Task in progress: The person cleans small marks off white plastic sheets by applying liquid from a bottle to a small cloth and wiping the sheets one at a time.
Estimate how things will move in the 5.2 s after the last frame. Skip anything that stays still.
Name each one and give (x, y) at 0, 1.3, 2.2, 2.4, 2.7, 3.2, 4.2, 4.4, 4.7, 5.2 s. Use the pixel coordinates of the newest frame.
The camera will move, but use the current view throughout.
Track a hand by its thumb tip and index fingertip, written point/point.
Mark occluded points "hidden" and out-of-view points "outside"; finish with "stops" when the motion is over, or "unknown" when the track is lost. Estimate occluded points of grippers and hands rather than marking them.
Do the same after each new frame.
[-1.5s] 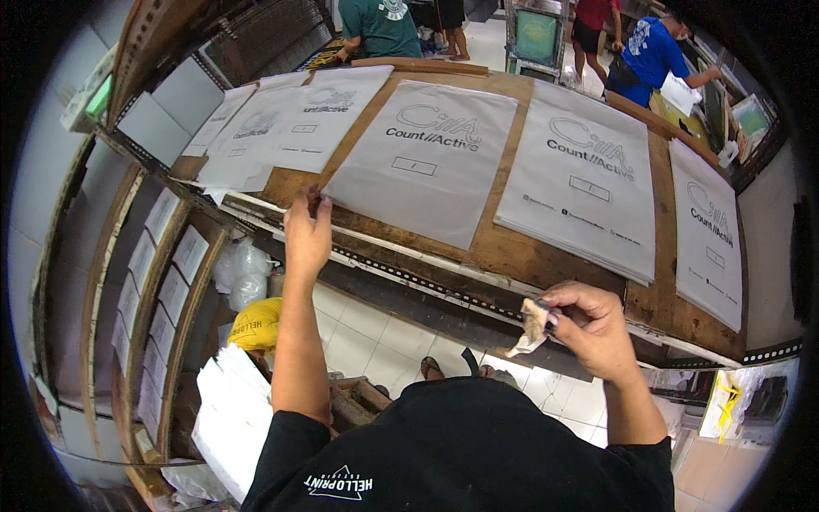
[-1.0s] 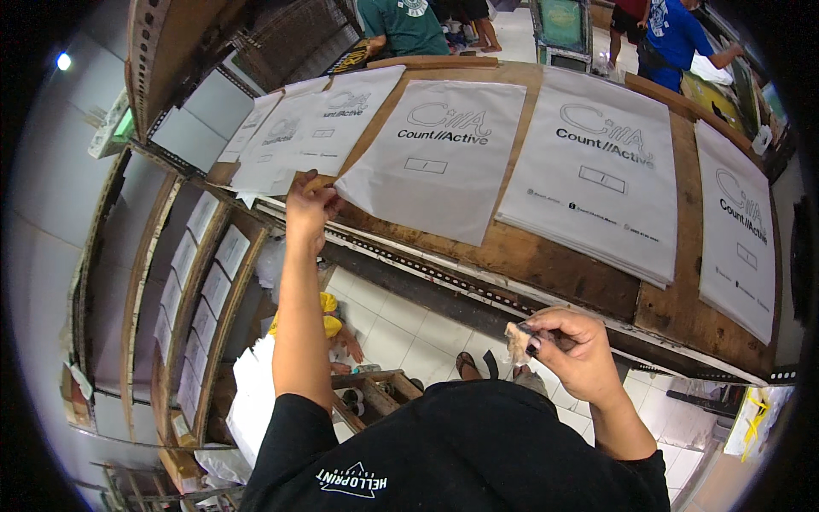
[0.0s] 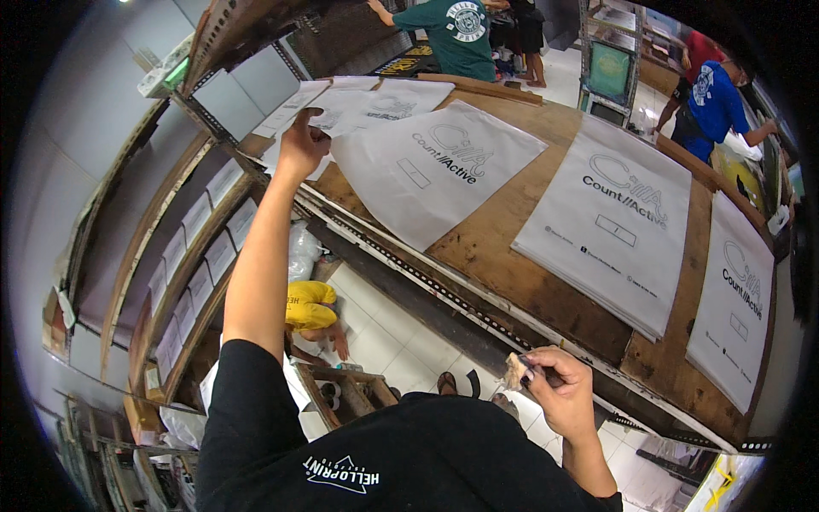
white printed plastic sheet: (435, 166) (429, 157) (470, 160) stops
small stained cloth: (516, 371) (499, 367) (534, 386) (503, 382) (437, 384) (357, 450) hidden hidden hidden hidden
left hand: (326, 140)/(320, 115) (477, 220)/(461, 175) (358, 269)/(371, 265) (368, 345)/(380, 344) (420, 428)/(422, 420) (394, 466)/(386, 456) outside outside outside outside
right hand: (526, 376)/(524, 360) (508, 374)/(507, 356) (545, 391)/(546, 376) (515, 380)/(513, 368) (445, 379)/(439, 364) (355, 446)/(346, 438) outside outside (307, 487)/(303, 486) (356, 476)/(346, 471)

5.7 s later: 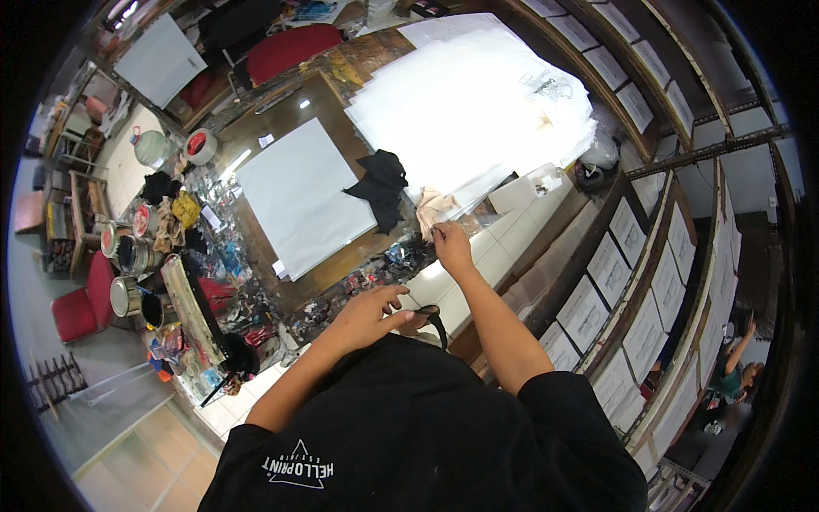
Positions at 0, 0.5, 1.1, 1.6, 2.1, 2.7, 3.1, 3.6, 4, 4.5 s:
small clean cream cloth: hidden (456, 209) (548, 289) (583, 376) (604, 430) (654, 462) (697, 395) (681, 355) (650, 413) (687, 350)
left hand: (408, 316)/(404, 294) (421, 293)/(417, 275) (544, 301)/(552, 287) (583, 373)/(588, 369) (601, 426)/(601, 426) (663, 378)/(685, 365) (660, 377)/(678, 368) (656, 368)/(677, 365) stops
right hand: (433, 231)/(436, 228) (461, 212)/(459, 212) (551, 299)/(553, 297) (578, 384)/(582, 375) (599, 439)/(608, 437) (648, 470)/(654, 467) (693, 403)/(695, 400) (680, 364)/(681, 359) (646, 422)/(646, 417) (686, 357)/(687, 355)

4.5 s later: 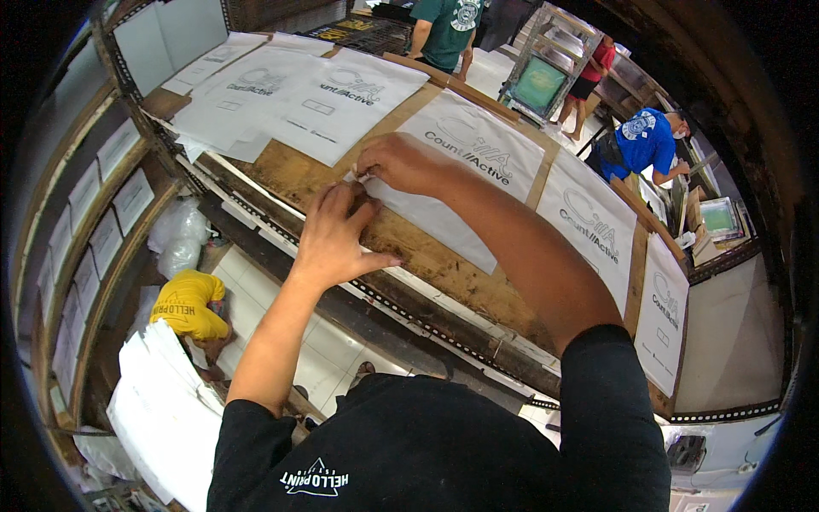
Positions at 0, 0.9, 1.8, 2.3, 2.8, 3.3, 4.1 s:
white printed plastic sheet: (457, 172) (457, 172) (457, 172) (436, 170) (444, 151) (245, 110) (245, 98)
small clean cream cloth: (354, 175) (370, 157) (483, 284) (506, 319) (519, 327) (519, 329) (526, 329)
left hand: (393, 261)/(372, 205) (394, 259)/(373, 205) (376, 226)/(357, 185) (424, 111)/(411, 92) (432, 82)/(422, 73) (237, 56)/(230, 48) (383, 170)/(384, 138)
right hand: (369, 172)/(364, 170) (380, 154)/(374, 153) (499, 295)/(489, 287) (518, 339)/(514, 323) (527, 342)/(527, 329) (526, 341)/(522, 333) (533, 342)/(534, 331)

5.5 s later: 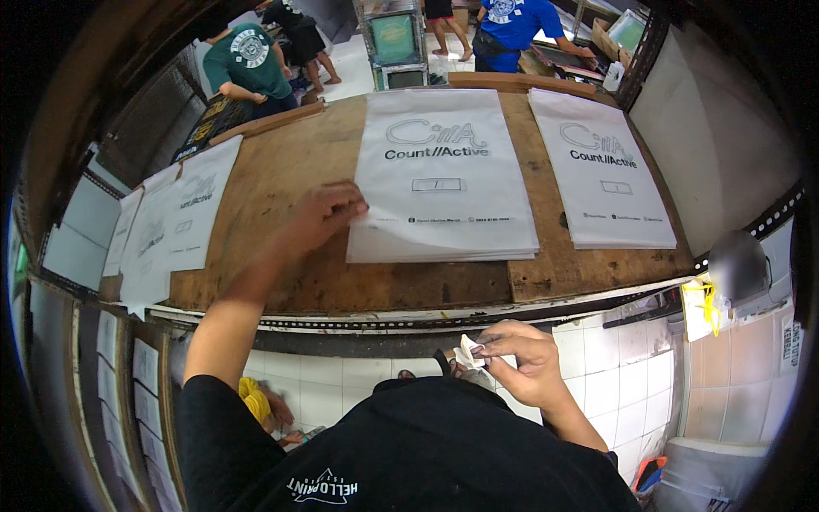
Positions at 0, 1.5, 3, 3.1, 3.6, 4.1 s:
white printed plastic sheet with footer text: (439, 174) (272, 235) (260, 247) stops
small clean cream cloth: (468, 353) (380, 345) (367, 433) (361, 445) (333, 465) (341, 464)
white plastic bottle: hidden hidden outside outside (310, 500) (349, 487)
left hand: (363, 206)/(358, 207) (324, 302)/(303, 251) outside outside (332, 505)/outside (369, 491)/(331, 483)
right hand: (483, 363)/(481, 354) (400, 347)/(386, 341) (372, 430)/(362, 423) (366, 441)/(355, 435) (340, 462)/(328, 458) (362, 460)/(342, 463)

